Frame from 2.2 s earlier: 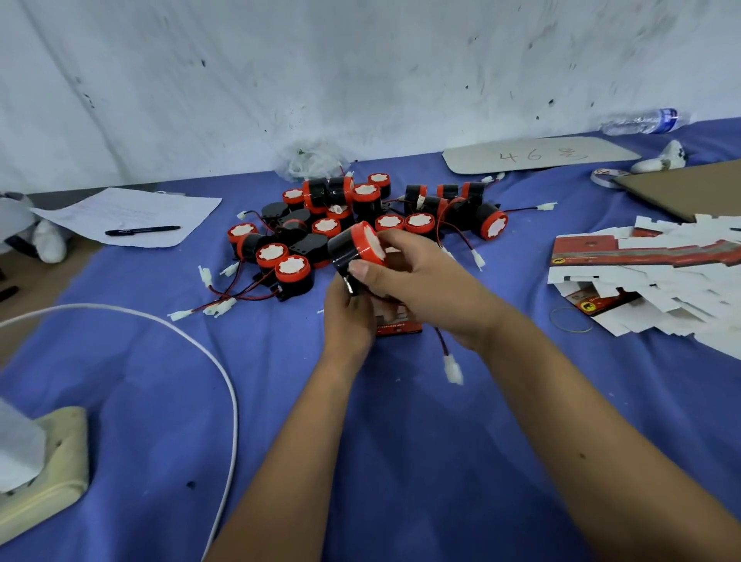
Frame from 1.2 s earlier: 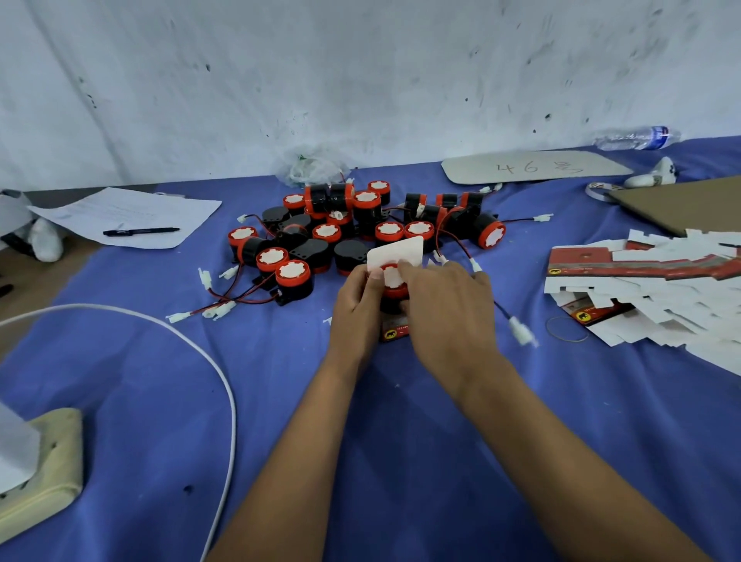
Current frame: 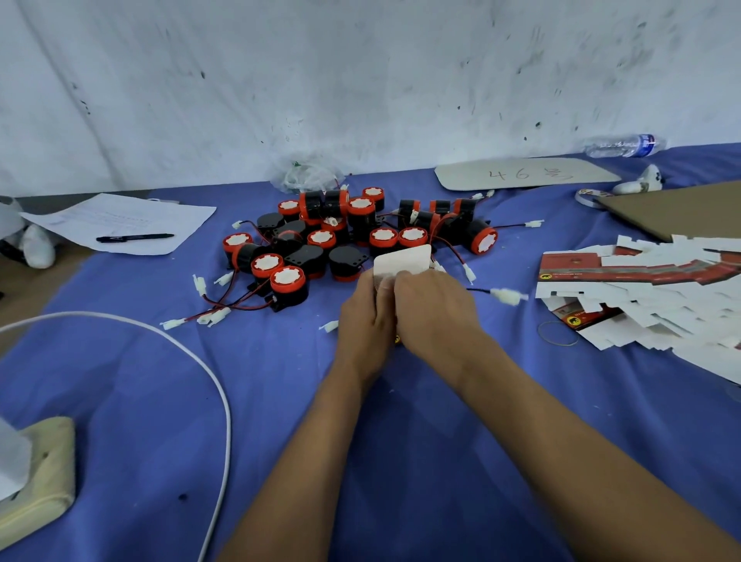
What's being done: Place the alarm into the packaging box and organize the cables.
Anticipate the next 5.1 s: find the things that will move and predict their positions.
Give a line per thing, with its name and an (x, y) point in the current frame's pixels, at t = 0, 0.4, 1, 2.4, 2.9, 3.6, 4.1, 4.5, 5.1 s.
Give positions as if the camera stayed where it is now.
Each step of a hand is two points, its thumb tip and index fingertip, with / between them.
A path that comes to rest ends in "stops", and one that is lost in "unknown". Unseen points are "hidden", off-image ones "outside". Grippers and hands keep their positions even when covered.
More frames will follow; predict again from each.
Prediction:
red and white packaging box: (399, 269) (407, 302) (393, 283) (413, 308) (398, 281) (424, 328) (429, 324) (422, 327) (415, 320)
left hand: (385, 277)/(395, 292) (379, 276)/(380, 265) (380, 298)/(391, 293) (398, 302)/(401, 282) (406, 295)/(399, 283) (393, 312)/(399, 286) (407, 308)/(406, 290) (408, 302)/(402, 299) (409, 315)/(416, 298)
right hand: (408, 300)/(402, 291) (450, 271)/(465, 252) (406, 288)/(400, 275) (420, 279)/(409, 282) (417, 281)/(411, 273) (404, 302)/(403, 305) (410, 288)/(408, 294) (409, 280)/(399, 288) (400, 301)/(400, 303)

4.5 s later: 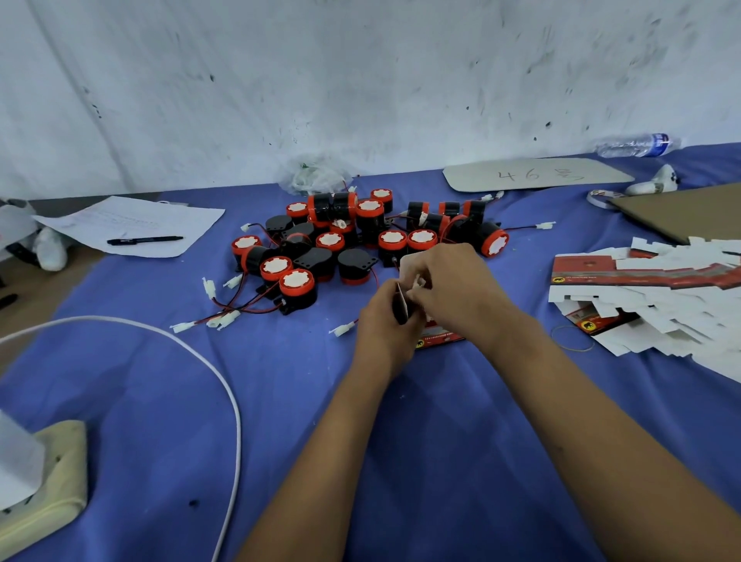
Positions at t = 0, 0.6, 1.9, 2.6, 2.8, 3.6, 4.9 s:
red and white packaging box: (433, 331) (426, 324) (425, 322) (428, 320) (424, 325) (420, 321) (419, 317)
left hand: (419, 306)/(413, 303) (419, 320)/(427, 302) (399, 300)/(410, 287) (409, 301)/(401, 298) (393, 315)/(391, 291) (416, 346)/(411, 305) (402, 327)/(404, 322)
right hand: (420, 284)/(410, 292) (411, 305)/(411, 307) (453, 280)/(436, 291) (435, 306)/(433, 282) (442, 313)/(432, 303) (423, 337)/(416, 302) (432, 332)/(439, 324)

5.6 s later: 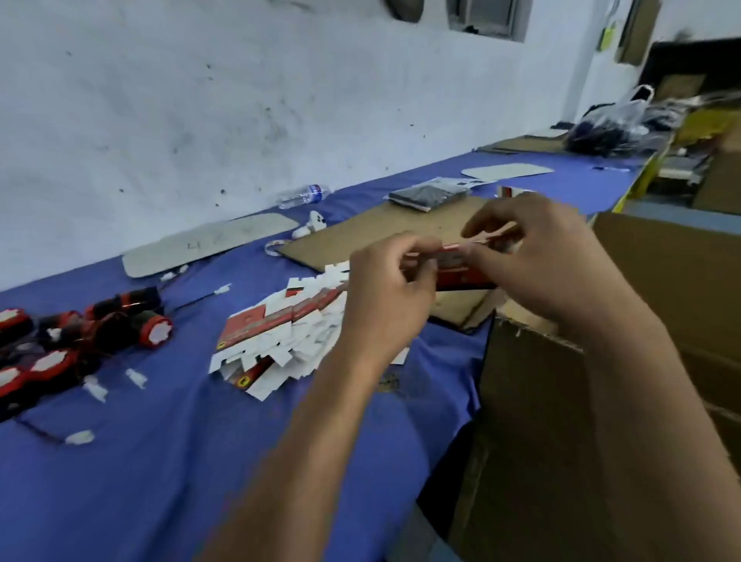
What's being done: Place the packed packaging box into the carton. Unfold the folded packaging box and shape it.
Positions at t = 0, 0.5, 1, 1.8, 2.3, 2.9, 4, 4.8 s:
red and white packaging box: hidden hidden hidden (234, 331) (84, 391) outside outside outside
left hand: (425, 265)/(441, 246) (557, 309)/(569, 318) (544, 281)/(557, 287) (186, 332)/(172, 331) (31, 396)/(49, 386) outside outside outside
right hand: (461, 245)/(463, 239) (567, 345)/(571, 357) (565, 335)/(563, 343) (234, 349)/(260, 338) (115, 351)/(123, 360) outside outside outside

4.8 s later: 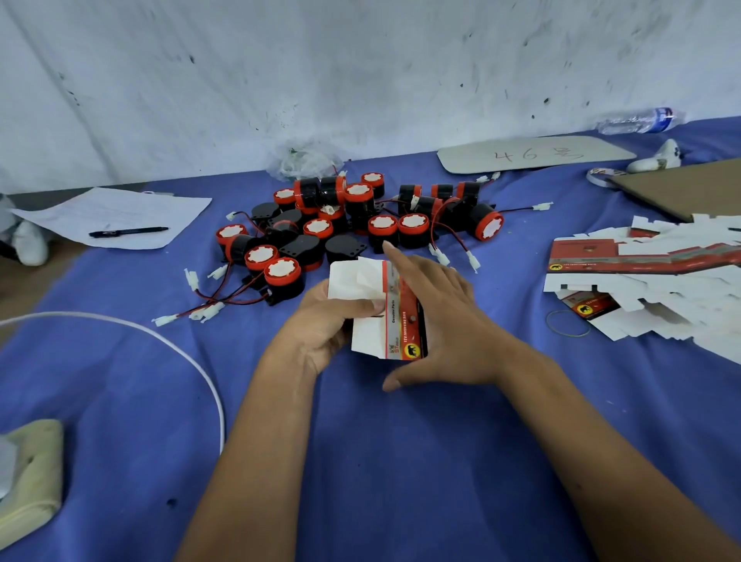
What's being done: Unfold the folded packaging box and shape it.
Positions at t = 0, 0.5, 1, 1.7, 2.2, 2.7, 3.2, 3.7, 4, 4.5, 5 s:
red and white packaging box: (383, 309) (388, 297) (417, 278) (387, 270) (400, 282) (380, 287) (376, 286) (408, 283) (422, 286) (412, 281) (414, 283)
left hand: (384, 313)/(380, 284) (383, 274)/(349, 264) (429, 337)/(375, 218) (395, 254)/(375, 228) (411, 258)/(395, 239) (365, 264)/(372, 253) (348, 273)/(353, 256) (394, 284)/(399, 255) (419, 304)/(426, 254) (393, 276)/(410, 236) (401, 266)/(388, 259)
right hand: (379, 384)/(391, 243) (384, 339)/(400, 236) (429, 260)/(403, 277) (420, 267)/(408, 243) (412, 269)/(413, 261) (399, 301)/(392, 259) (366, 322)/(385, 259) (411, 284)/(428, 244) (434, 292)/(441, 237) (427, 278)/(417, 233) (412, 283)/(430, 253)

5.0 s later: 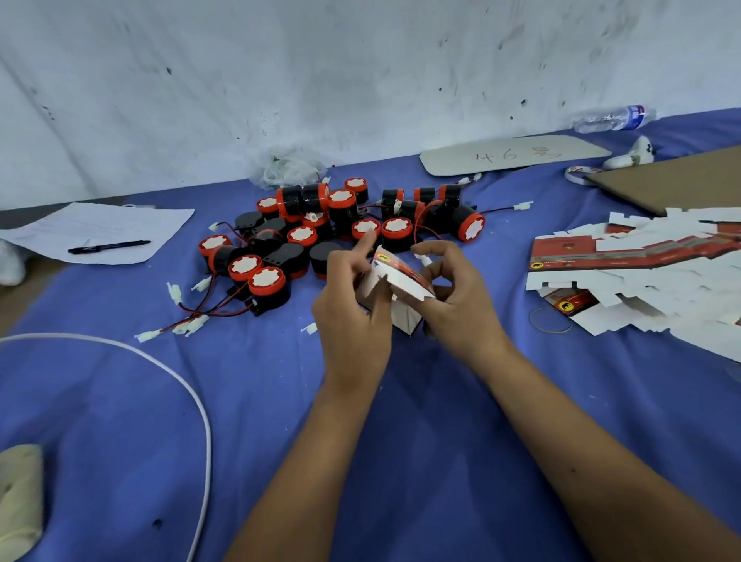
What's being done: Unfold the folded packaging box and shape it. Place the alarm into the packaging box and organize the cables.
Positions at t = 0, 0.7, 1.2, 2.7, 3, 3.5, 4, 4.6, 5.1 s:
red and white packaging box: (397, 287) (416, 268) (403, 274) (381, 286) (369, 293) (368, 293) (375, 292) (381, 316) (382, 299)
red and black alarm with wires: (397, 232) (397, 232) (397, 232) (397, 232) (397, 232) (399, 236) (504, 187) (371, 269) (374, 294)
left hand: (383, 271)/(370, 265) (412, 284)/(399, 229) (390, 271)/(398, 246) (372, 274)/(362, 261) (339, 304)/(341, 261) (344, 304)/(335, 260) (352, 296)/(347, 263) (363, 287)/(364, 264) (370, 288)/(364, 265)
right hand: (395, 288)/(411, 257) (416, 256)/(400, 276) (399, 266)/(405, 279) (386, 312)/(371, 302) (433, 228)/(413, 227) (384, 252)/(392, 218) (566, 155)/(486, 175) (357, 297)/(368, 248) (402, 279)/(395, 279)

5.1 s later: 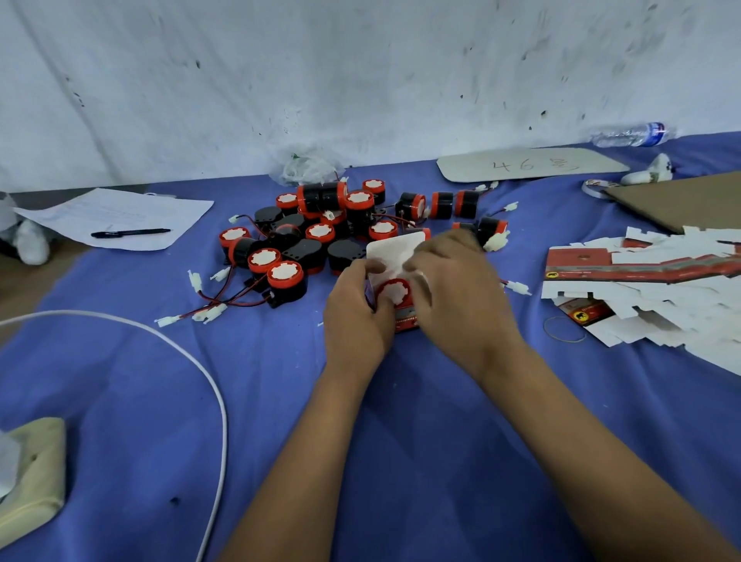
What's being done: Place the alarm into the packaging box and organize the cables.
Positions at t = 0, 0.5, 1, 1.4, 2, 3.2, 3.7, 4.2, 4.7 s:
red and white packaging box: (399, 299) (395, 289) (411, 291) (402, 290) (397, 253) (401, 294) (402, 298) (412, 305) (419, 294)
red and black alarm with wires: (395, 293) (390, 294) (404, 291) (404, 291) hidden hidden hidden hidden (418, 292)
left hand: (388, 287)/(383, 265) (393, 287)/(388, 270) (388, 293)/(389, 269) (389, 295)/(392, 266) (393, 284)/(389, 264) (397, 302)/(393, 257) stops
right hand: (422, 280)/(415, 280) (412, 278)/(401, 269) (452, 268)/(446, 261) (419, 254)/(411, 247) (401, 264)/(400, 264) (397, 275)/(392, 274) (400, 292)/(394, 294) (409, 286)/(400, 302) (438, 275)/(444, 265)

